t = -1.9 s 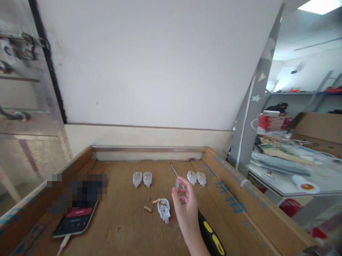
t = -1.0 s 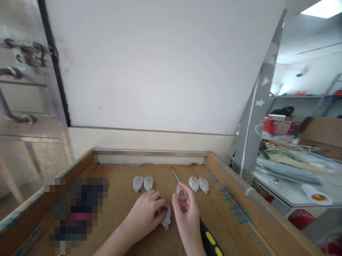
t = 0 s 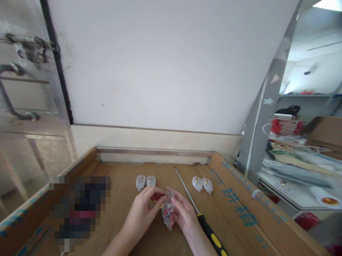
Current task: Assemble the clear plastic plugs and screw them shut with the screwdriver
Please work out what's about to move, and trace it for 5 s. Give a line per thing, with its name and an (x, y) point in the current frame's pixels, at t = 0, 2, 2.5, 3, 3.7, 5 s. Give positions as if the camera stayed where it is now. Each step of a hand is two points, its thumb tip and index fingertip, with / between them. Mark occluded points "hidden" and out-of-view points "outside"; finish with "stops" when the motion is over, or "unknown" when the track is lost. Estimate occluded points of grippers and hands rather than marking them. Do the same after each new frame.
clear plastic plug cover: (169, 202) (173, 201) (173, 202) (177, 193) (176, 194) (172, 196)
brass plug pin: (151, 216) (151, 216) (151, 216) (151, 216) hidden (169, 195)
right hand: (171, 197)/(166, 189) (179, 193)/(169, 192) (178, 194)/(168, 192) (180, 191)/(179, 183) (177, 193)/(178, 184) (176, 194)/(172, 186)

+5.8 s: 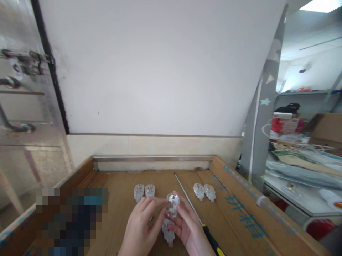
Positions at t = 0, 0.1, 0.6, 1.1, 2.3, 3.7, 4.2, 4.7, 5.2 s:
clear plastic plug cover: (173, 205) (177, 202) (178, 200) (173, 206) (170, 210) (171, 213) (179, 205) (168, 214) (167, 214)
white plastic plug base: (168, 232) (168, 232) (168, 232) (168, 232) (168, 232) (168, 232) (169, 228) (162, 213) (163, 214)
brass plug pin: (160, 221) (160, 221) (159, 213) (171, 210) (169, 216) hidden hidden hidden hidden
left hand: (162, 210)/(166, 204) (157, 210)/(161, 201) (153, 212)/(156, 214) (167, 215)/(170, 213) (163, 214)/(167, 211) (170, 220)/(174, 206) (171, 254)/(170, 212) (163, 228)/(164, 205) (165, 227)/(166, 205)
right hand: (177, 204)/(174, 194) (180, 202)/(179, 192) (181, 200)/(182, 192) (180, 204)/(175, 195) (176, 206)/(171, 201) (175, 207)/(171, 200) (182, 201)/(179, 197) (173, 208)/(171, 202) (169, 211)/(168, 204)

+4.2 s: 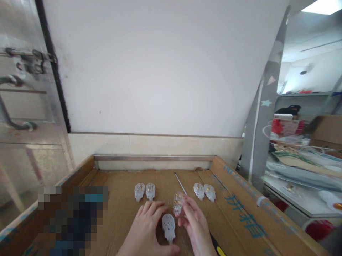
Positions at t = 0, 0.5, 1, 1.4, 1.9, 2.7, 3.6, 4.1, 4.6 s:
clear plastic plug cover: (178, 204) (168, 213) (167, 213) (167, 212) (167, 208) (165, 206) (164, 207) (166, 204) (165, 204)
white plastic plug base: (169, 227) (162, 212) (163, 213) (162, 212) (165, 208) (164, 205) (163, 204) (166, 201) (165, 201)
left hand: (171, 252)/(170, 211) (163, 226)/(164, 204) (164, 225)/(166, 204) (165, 226)/(166, 203) (165, 225)/(166, 197) (160, 201)/(164, 199) (161, 205)/(163, 198) stops
right hand: (182, 201)/(179, 197) (173, 207)/(171, 201) (169, 210)/(168, 203) (170, 210)/(166, 200) (170, 209)/(170, 200) (167, 210)/(163, 199) (167, 212)/(165, 200) (172, 208)/(168, 199) (170, 209)/(167, 200)

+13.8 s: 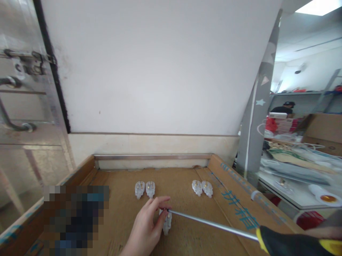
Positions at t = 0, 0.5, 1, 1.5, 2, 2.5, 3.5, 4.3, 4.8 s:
clear plastic plug cover: (167, 221) (167, 221) (167, 221) (165, 215) (163, 212) (163, 212) (163, 213) (164, 214) (165, 217)
white plastic plug base: (167, 224) (167, 224) (167, 224) (165, 217) (163, 215) (163, 215) (163, 216) (164, 216) (165, 219)
black and yellow screwdriver: hidden hidden hidden (190, 162) (184, 157) (177, 169) (173, 173) (175, 160) (171, 165)
small metal screw: (167, 210) (167, 209) (166, 207) (162, 206) (158, 201) (162, 201) (158, 205) (161, 206) hidden
left hand: (164, 210)/(170, 200) (163, 211)/(169, 198) (163, 211)/(167, 195) (166, 227)/(167, 204) (166, 223)/(164, 205) (166, 222)/(164, 204) (166, 223)/(164, 204) (165, 221)/(166, 202) (162, 208)/(167, 208)

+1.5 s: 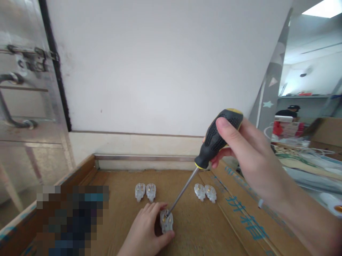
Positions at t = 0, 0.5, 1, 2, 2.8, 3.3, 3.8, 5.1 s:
black and yellow screwdriver: (198, 166) (191, 161) (185, 174) (180, 179) (180, 163) (176, 169) stops
small metal screw: (167, 216) (163, 209) (167, 211) (163, 217) (165, 215) hidden hidden hidden
left hand: (167, 233)/(169, 208) (167, 228)/(165, 210) (167, 227)/(166, 209) (167, 229)/(166, 208) (167, 227)/(168, 206) (164, 213)/(168, 213) (164, 222)/(168, 206) (164, 220)/(168, 206)
right hand: (217, 121)/(216, 136) (202, 117)/(206, 130) (187, 138)/(197, 149) (180, 144)/(190, 155) (176, 129)/(179, 122) (172, 131)/(164, 125) (166, 133)/(169, 128) (171, 135)/(165, 131)

